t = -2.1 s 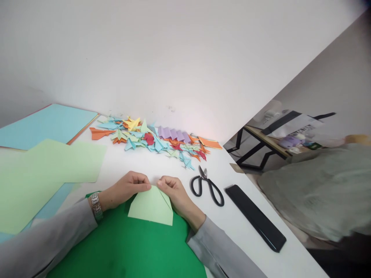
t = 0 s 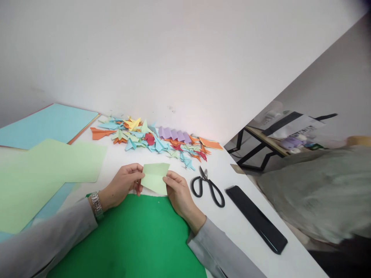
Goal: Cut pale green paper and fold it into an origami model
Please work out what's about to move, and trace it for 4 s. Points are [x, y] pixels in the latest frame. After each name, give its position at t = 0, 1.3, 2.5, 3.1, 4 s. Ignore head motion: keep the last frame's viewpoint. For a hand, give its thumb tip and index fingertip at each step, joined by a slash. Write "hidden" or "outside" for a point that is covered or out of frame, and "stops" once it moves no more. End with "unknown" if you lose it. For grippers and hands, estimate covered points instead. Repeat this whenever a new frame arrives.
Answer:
small folded pale green paper: [155, 177] [157, 177] [158, 181] [158, 174] [156, 188]
left hand: [148, 174]/[144, 176] [148, 176]/[151, 176] [149, 182]/[155, 174] [151, 175]/[149, 185] [154, 182]/[154, 189]
right hand: [163, 178]/[160, 174] [164, 178]/[163, 178] [165, 178]/[162, 174] [159, 177]/[157, 183] [157, 179]/[157, 181]

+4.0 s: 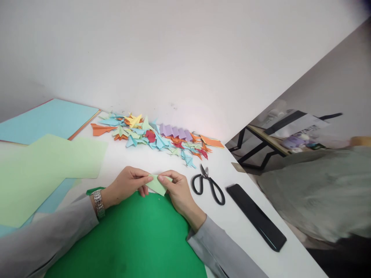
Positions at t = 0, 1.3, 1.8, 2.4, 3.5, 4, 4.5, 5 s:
small folded pale green paper: [157, 185] [156, 186] [158, 202] [159, 210] [152, 205] [151, 207] [152, 198] [156, 187]
left hand: [155, 179]/[155, 185] [155, 178]/[146, 190] [156, 189]/[143, 199] [156, 195]/[146, 203] [158, 192]/[144, 198] [157, 194]/[143, 198] [158, 191]/[141, 192] [157, 183]/[146, 191]
right hand: [158, 176]/[158, 178] [158, 177]/[160, 181] [156, 185]/[158, 191] [152, 188]/[162, 200] [154, 182]/[160, 196] [152, 184]/[160, 197] [156, 177]/[162, 193] [164, 170]/[162, 184]

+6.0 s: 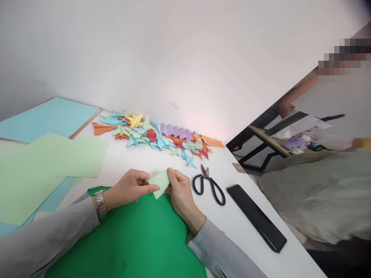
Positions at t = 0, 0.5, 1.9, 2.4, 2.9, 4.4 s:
left hand: [159, 186]/[142, 191] [155, 177]/[148, 190] [155, 176]/[151, 184] [155, 173]/[150, 184] [155, 173]/[151, 182] [156, 187]/[148, 191]
right hand: [169, 169]/[167, 183] [170, 168]/[168, 181] [159, 176]/[160, 185] [161, 175]/[162, 186] [161, 174]/[162, 186] [160, 178]/[158, 180]

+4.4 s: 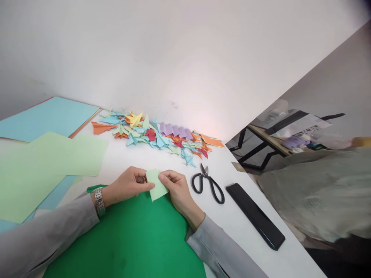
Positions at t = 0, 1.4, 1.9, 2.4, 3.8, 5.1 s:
small folded pale green paper: [156, 185] [154, 185] [154, 185] [154, 188] [153, 193] [159, 177]
left hand: [155, 185]/[147, 189] [155, 177]/[154, 182] [155, 178]/[153, 182] [156, 181]/[152, 187] [155, 180]/[149, 186] [155, 178]/[155, 163]
right hand: [159, 176]/[158, 179] [156, 177]/[157, 177] [156, 177]/[157, 178] [154, 181]/[156, 183] [155, 178]/[159, 189] [170, 165]/[167, 181]

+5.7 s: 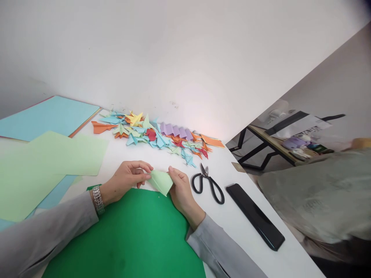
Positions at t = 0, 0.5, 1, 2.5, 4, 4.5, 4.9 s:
small folded pale green paper: [161, 181] [158, 181] [151, 179] [146, 185] stops
left hand: [153, 176]/[151, 175] [153, 177]/[147, 179] [149, 171]/[148, 167] [143, 176]/[143, 178] [142, 176]/[142, 179] [142, 175]/[145, 177] [142, 174]/[146, 177]
right hand: [169, 167]/[169, 180] [160, 172]/[161, 170] [158, 174]/[157, 169] [157, 180]/[155, 173] [156, 184]/[146, 182] stops

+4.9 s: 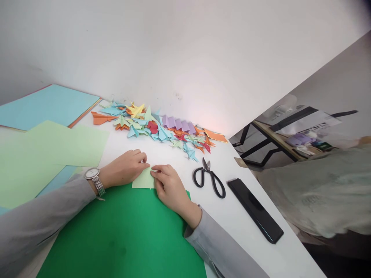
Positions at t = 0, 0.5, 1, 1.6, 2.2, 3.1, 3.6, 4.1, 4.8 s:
small folded pale green paper: [145, 179] [145, 179] [145, 179] [146, 180] [149, 181] [154, 179] [153, 179] [144, 176] [144, 173]
left hand: [143, 166]/[147, 169] [142, 166]/[147, 168] [142, 166]/[148, 167] [144, 170]/[149, 170] [148, 176]/[150, 175] [150, 181]/[149, 177] [153, 190]/[151, 181] [144, 161]/[145, 166] [146, 169]/[142, 165]
right hand: [157, 177]/[147, 175] [157, 177]/[147, 174] [157, 177]/[147, 174] [157, 177]/[148, 174] [156, 180]/[148, 176] [159, 196]/[157, 187] [158, 187]/[156, 182] [150, 180]/[148, 175] [149, 180]/[147, 173]

